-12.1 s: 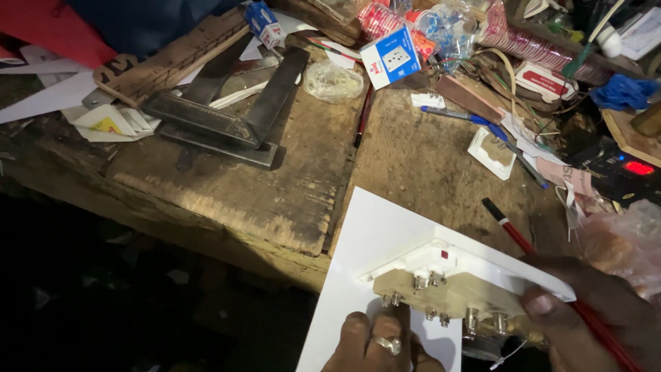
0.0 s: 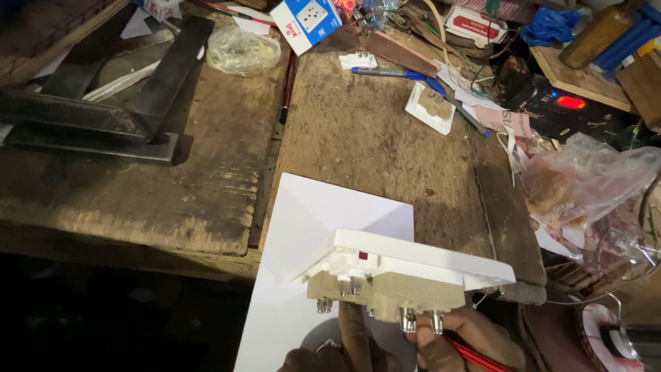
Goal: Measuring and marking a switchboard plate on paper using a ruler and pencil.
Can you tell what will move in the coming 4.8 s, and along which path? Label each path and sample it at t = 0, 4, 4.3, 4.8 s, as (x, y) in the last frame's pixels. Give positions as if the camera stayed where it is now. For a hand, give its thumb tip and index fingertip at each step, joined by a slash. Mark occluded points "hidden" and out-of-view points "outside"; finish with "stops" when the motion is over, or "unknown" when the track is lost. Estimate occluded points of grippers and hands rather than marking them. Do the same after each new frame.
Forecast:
red pencil: (473, 356) hidden (342, 313) (569, 275)

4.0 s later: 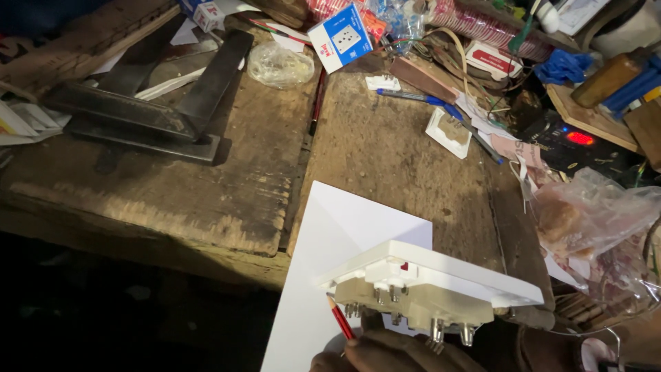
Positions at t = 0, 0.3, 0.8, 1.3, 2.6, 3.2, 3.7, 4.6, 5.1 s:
red pencil: hidden (345, 325) (575, 298) (657, 238) (446, 255) (445, 252) (444, 249) (437, 262) (414, 291)
white switchboard plate: hidden hidden hidden (513, 176) (472, 173) stops
steel try square: (209, 95) (209, 95) (209, 95) (209, 95) (194, 82) (352, 242) (372, 235) stops

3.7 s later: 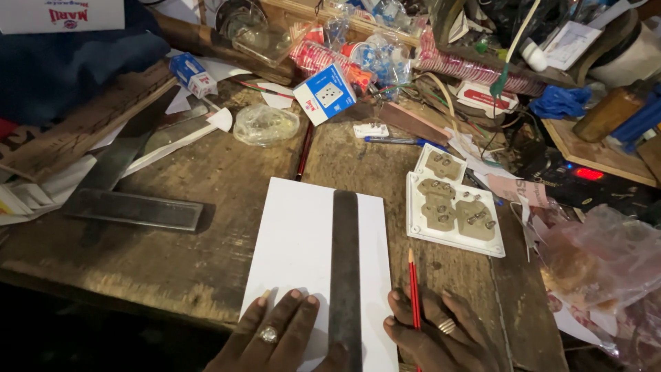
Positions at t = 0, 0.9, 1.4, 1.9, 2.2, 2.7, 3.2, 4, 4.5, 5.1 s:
red pencil: (415, 306) (424, 312) (406, 343) (407, 296) (409, 250) (427, 323) outside (373, 323) (391, 304) (374, 336)
white rectangular sheet: (320, 269) (320, 269) (320, 269) (320, 269) (320, 269) (320, 269) (320, 269) (297, 275) (278, 263) (312, 310)
steel try square: (345, 289) (344, 289) (346, 288) (349, 288) (344, 291) (343, 291) (343, 292) (254, 255) (247, 256) (240, 229)
left hand: (335, 361)/(335, 332) (332, 361)/(334, 334) (336, 360)/(337, 330) (334, 358)/(336, 332) (331, 354)/(328, 333) (331, 361)/(327, 335) (329, 366)/(334, 333) (228, 364)/(222, 302) (227, 367)/(218, 297) (217, 347)/(215, 265)
right hand: (398, 348)/(397, 332) (420, 353)/(405, 310) outside/(435, 350) unknown

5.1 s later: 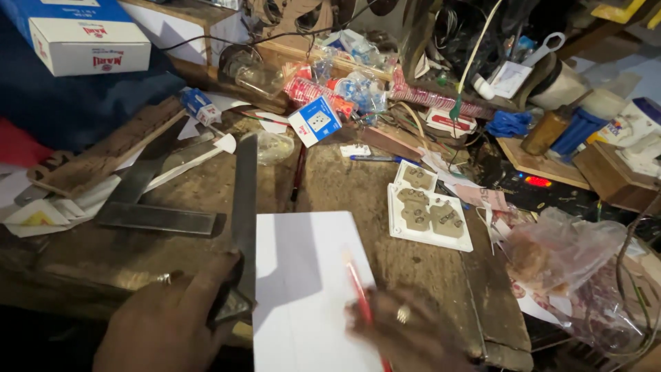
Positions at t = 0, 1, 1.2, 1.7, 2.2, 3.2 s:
red pencil: (366, 308) (386, 300) (387, 298) (388, 298) (403, 333) (390, 251)
white rectangular sheet: (312, 295) (320, 266) stops
steel try square: (243, 236) (333, 283) stops
left hand: (232, 326)/(231, 254) (323, 337)/(321, 314) (335, 335)/(331, 310) (334, 340)/(332, 312) (334, 332)/(332, 312) (328, 332)/(330, 313)
right hand: (360, 350)/(357, 329) (362, 347)/(374, 299) (362, 335)/(376, 298) (373, 340)/(379, 298) (430, 353)/(425, 334) (377, 252)/(376, 242)

